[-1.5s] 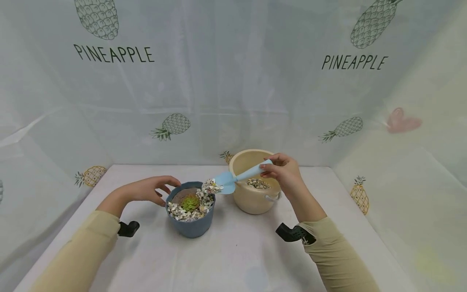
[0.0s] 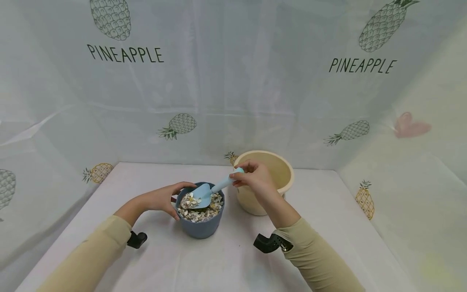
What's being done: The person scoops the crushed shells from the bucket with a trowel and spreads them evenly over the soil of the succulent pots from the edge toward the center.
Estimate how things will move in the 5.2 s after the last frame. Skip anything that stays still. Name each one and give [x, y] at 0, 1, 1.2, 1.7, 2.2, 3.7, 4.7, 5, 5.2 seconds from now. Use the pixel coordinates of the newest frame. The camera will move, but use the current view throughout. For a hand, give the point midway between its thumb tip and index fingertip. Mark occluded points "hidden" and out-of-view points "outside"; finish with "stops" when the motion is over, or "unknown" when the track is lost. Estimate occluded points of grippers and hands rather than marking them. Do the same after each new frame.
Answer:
light blue plastic trowel: [213, 190] [207, 189] [207, 188] [208, 188] [205, 187] [263, 167] [277, 171] stops
left hand: [187, 205] [188, 207] [188, 206] [188, 205] [186, 206] [219, 180] [242, 174] [240, 169] [241, 167]
right hand: [233, 173] [220, 169] [219, 168] [219, 168] [217, 168] [288, 153] [295, 162] [293, 164] [292, 165]

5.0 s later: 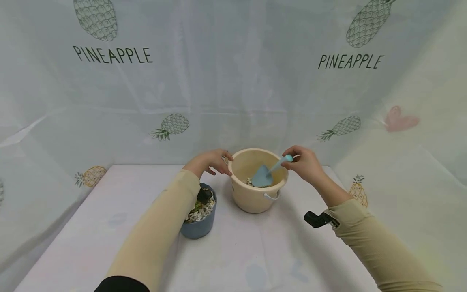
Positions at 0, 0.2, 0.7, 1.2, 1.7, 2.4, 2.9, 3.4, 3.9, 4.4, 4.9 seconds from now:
light blue plastic trowel: [271, 170] [272, 170] [273, 170] [270, 179] [265, 181] [263, 181] [264, 177] [265, 176] [265, 173] [268, 167] [267, 163]
left hand: [234, 168] [234, 165] [235, 164] [234, 164] [235, 163] [235, 163] [235, 163] [235, 164] [234, 164] [234, 165] [223, 164]
right hand: [285, 161] [285, 162] [282, 165] [278, 174] [274, 173] [277, 167] [280, 164] [285, 163] [290, 161] [296, 156] [296, 151]

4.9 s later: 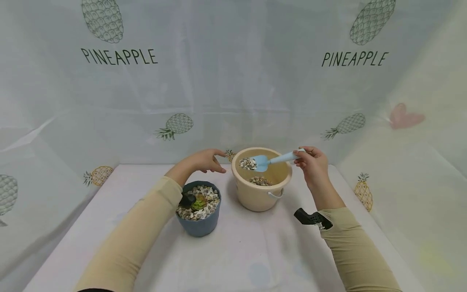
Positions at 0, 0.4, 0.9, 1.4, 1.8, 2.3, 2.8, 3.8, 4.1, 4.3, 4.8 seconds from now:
light blue plastic trowel: [271, 161] [257, 159] [233, 165] [211, 177] [204, 183] [202, 185] [200, 185] stops
left hand: [227, 163] [214, 161] [189, 168] [176, 181] [171, 194] [178, 203] [181, 200] [178, 202] stops
right hand: [300, 149] [285, 147] [259, 151] [233, 159] [223, 163] [217, 163] [213, 161] [212, 166] stops

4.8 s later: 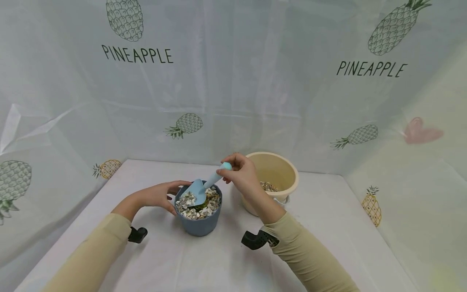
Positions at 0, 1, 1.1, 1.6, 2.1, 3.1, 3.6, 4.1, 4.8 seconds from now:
light blue plastic trowel: [206, 186] [209, 181] [209, 180] [210, 182] [217, 179] [277, 163] [279, 174] [271, 178] [273, 180]
left hand: [183, 200] [187, 202] [187, 203] [188, 204] [189, 204] [190, 203] [192, 197] [223, 178] [247, 173]
right hand: [219, 169] [223, 165] [224, 165] [222, 166] [231, 163] [302, 153] [294, 164] [284, 168] [285, 175]

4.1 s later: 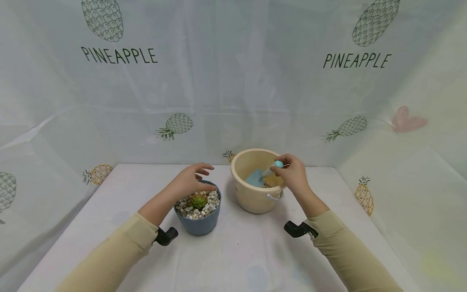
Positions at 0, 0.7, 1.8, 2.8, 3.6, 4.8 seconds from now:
light blue plastic trowel: [263, 175] [265, 176] [263, 181] [264, 176] [267, 174] [264, 161]
left hand: [215, 178] [239, 171] [237, 172] [237, 171] [236, 172] [190, 177]
right hand: [276, 164] [277, 171] [274, 174] [282, 164] [291, 164] [292, 150]

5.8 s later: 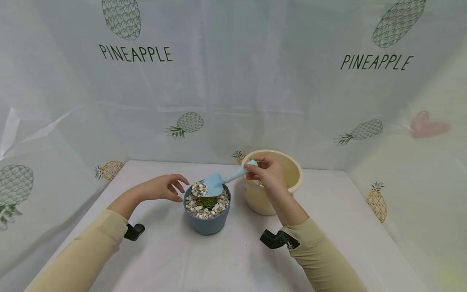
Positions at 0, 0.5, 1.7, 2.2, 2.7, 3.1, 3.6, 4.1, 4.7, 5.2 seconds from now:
light blue plastic trowel: [224, 180] [217, 184] [217, 176] [218, 175] [223, 174] [229, 173] [243, 171] [271, 164] [290, 171] [282, 180]
right hand: [249, 164] [235, 165] [228, 158] [230, 157] [236, 156] [241, 157] [259, 156] [297, 154] [317, 166] [304, 177]

